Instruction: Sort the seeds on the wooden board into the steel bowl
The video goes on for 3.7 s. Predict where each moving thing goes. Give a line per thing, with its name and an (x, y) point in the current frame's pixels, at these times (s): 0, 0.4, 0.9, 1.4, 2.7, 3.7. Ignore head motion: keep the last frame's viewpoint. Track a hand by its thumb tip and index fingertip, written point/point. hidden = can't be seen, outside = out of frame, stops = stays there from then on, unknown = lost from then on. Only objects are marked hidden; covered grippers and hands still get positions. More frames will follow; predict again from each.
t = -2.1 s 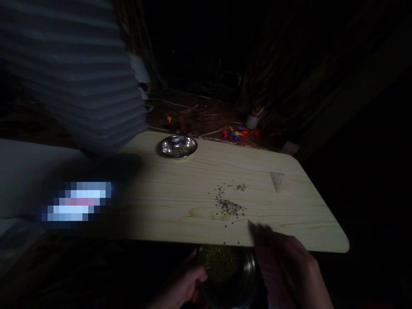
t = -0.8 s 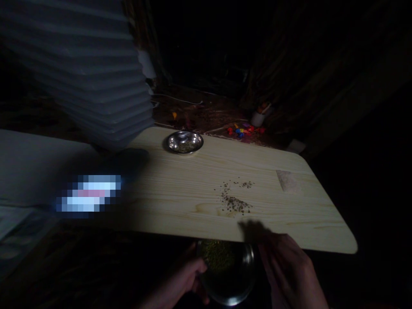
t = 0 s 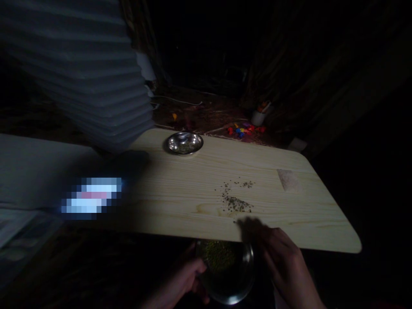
clear plastic set square: (248, 232) (243, 232) (254, 231) (262, 227) (255, 233) (246, 214)
right hand: (265, 247)/(251, 235) (258, 248)/(243, 233) (271, 243)/(257, 232) (281, 241)/(270, 226) (270, 247)/(260, 241) (257, 222)/(250, 219)

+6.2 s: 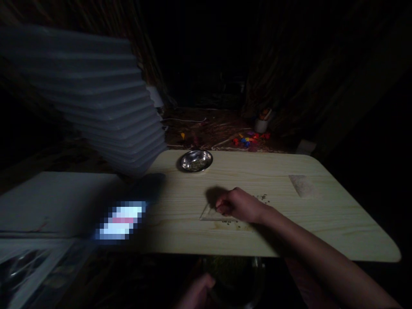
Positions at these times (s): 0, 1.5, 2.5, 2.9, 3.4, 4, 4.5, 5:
clear plastic set square: (213, 212) (240, 232) (248, 234) (244, 233) (239, 233) (234, 229) (230, 224) (226, 224)
right hand: (223, 210)/(218, 213) (249, 229)/(246, 233) (261, 234)/(257, 234) (256, 230)/(253, 233) (251, 232)/(248, 235) (242, 223)/(241, 227) (243, 223)/(240, 225) (237, 222)/(235, 224)

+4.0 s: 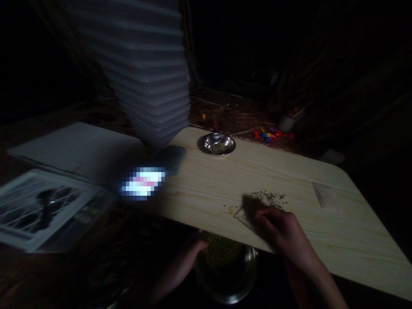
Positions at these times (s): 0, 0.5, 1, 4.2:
clear plastic set square: (247, 218) (245, 212) (241, 211) (230, 181)
left hand: (203, 238)/(207, 235) (204, 240)/(209, 241) (202, 240)/(204, 244) unknown
right hand: (258, 215)/(254, 218) (259, 215)/(255, 216) (254, 212)/(249, 214) (239, 182)/(239, 186)

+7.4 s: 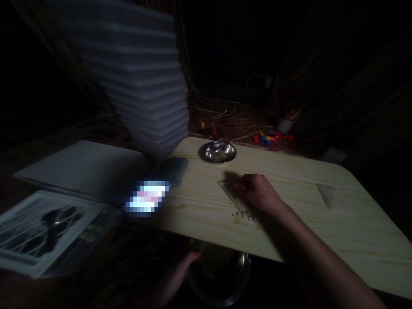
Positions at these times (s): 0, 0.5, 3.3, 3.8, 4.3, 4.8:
large steel bowl of green beans: (219, 272) (220, 272) hidden (235, 280) stops
clear plastic set square: (232, 191) (224, 193) (249, 216) (248, 218) (247, 222) (233, 232)
scattered small seeds: (245, 215) (245, 215) (248, 213) (248, 217) (247, 223) (277, 208)
right hand: (238, 185)/(240, 192) (226, 188)/(228, 192) (256, 211)/(257, 220) (255, 215)/(252, 220) (252, 218)/(251, 225) (238, 232)/(236, 236)

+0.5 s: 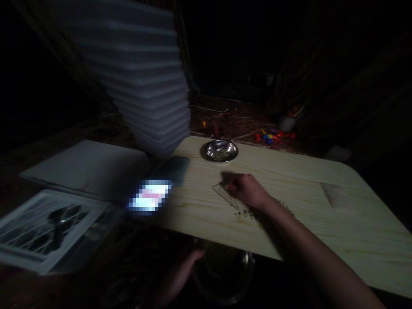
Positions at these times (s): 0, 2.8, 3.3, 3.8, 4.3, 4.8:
large steel bowl of green beans: (223, 271) hidden (237, 279) (237, 280) (238, 281) (246, 281)
clear plastic set square: (225, 192) (251, 215) (250, 217) (249, 221) (235, 231) (257, 204)
scattered small seeds: (247, 213) (251, 213) (251, 217) (250, 222) (280, 208) (280, 208)
right hand: (228, 187)/(229, 192) (258, 210)/(259, 219) (257, 214)/(254, 220) (254, 218)/(253, 224) (240, 231)/(238, 236) (266, 199)/(266, 206)

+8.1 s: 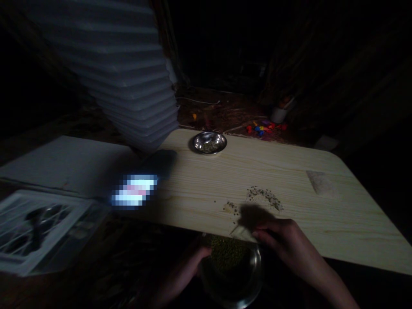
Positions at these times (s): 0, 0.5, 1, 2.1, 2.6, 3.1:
clear plastic set square: (245, 233) (248, 224) (246, 229) (240, 232) (249, 221) (247, 230)
right hand: (257, 235)/(253, 241) (259, 224)/(257, 229) (258, 228)/(256, 234) (252, 230)/(250, 239) (260, 217)/(259, 226) (257, 229)/(256, 239)

